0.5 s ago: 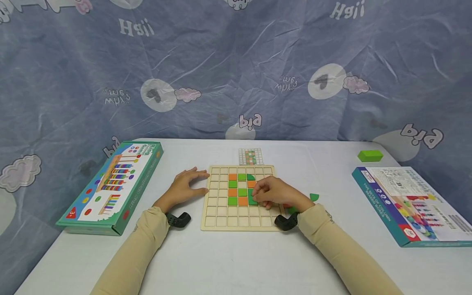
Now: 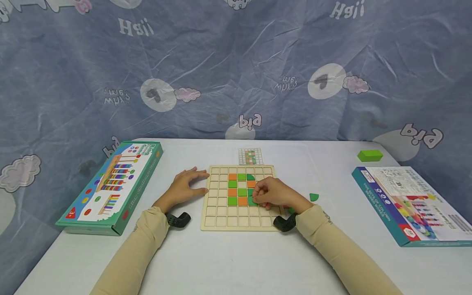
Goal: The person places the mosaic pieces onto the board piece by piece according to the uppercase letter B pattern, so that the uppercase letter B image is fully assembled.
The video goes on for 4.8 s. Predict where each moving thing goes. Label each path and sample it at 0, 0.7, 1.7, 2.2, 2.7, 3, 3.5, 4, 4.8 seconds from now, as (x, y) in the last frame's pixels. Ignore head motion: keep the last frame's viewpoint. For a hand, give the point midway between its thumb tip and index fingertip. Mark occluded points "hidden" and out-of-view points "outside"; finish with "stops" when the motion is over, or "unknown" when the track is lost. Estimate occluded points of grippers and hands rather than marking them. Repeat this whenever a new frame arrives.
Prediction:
right hand: (259, 201) (259, 202) (263, 200) (290, 204) (303, 210) (304, 213) (302, 217) (301, 218) (295, 213)

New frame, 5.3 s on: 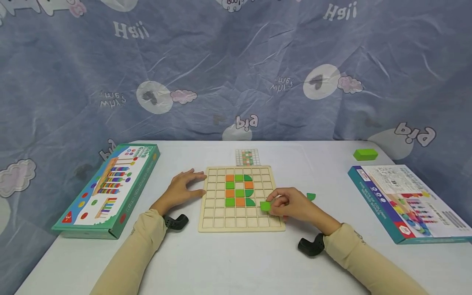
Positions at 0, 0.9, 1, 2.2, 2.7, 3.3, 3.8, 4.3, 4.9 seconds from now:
light green square tile: (265, 206) (251, 211) stops
orange square tile: (284, 203) (284, 203) (284, 203) (284, 203) (284, 204) (284, 201) (278, 194) (259, 198) (242, 202)
right hand: (273, 209) (260, 213) (260, 213) (280, 196) (291, 202) (292, 203) (287, 196) (267, 200) (251, 204)

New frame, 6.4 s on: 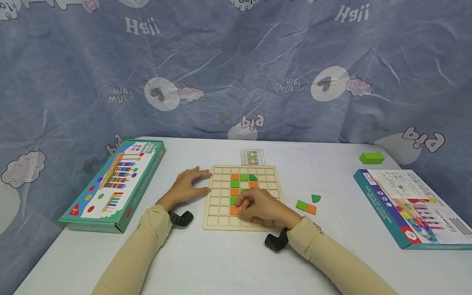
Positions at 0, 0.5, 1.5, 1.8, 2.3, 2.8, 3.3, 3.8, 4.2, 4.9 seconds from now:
light green square tile: (302, 206) (302, 206) (302, 206) (302, 206) (301, 205) (299, 204) (296, 204) (294, 200) (282, 202) (251, 211)
right hand: (244, 213) (256, 203) (299, 198) (305, 198) (305, 203) (302, 200) (303, 204) (303, 201) (290, 204) (260, 213)

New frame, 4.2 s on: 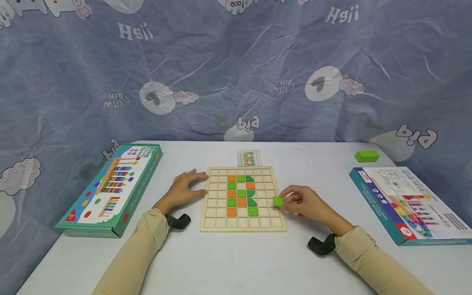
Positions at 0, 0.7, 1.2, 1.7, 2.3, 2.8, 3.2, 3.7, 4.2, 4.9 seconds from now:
light green square tile: (278, 202) (248, 211) (235, 217) (232, 220) stops
right hand: (286, 203) (256, 214) (243, 220) (242, 224) (240, 225) (245, 220) (265, 213) (291, 206) (309, 200) (312, 208)

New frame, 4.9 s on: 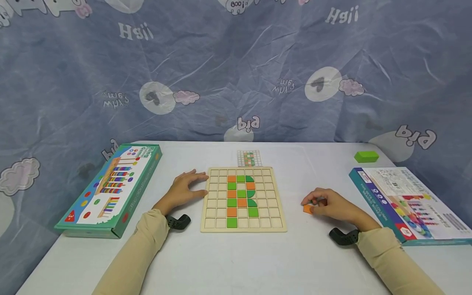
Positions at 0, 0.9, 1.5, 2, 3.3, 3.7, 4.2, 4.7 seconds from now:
orange square tile: (308, 209) (302, 207) (288, 209) (266, 213) (243, 221) stops
right hand: (312, 208) (312, 209) (297, 211) (276, 215) (253, 224) (253, 225) (253, 221) (274, 196)

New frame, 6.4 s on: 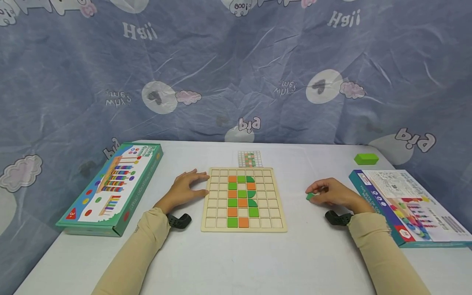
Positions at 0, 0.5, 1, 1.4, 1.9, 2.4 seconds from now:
dark green quarter-circle tile: (310, 196) (301, 189) (282, 196) (266, 205) (257, 219) (253, 221)
right hand: (314, 197) (304, 190) (288, 196) (273, 205) (265, 219) (261, 222)

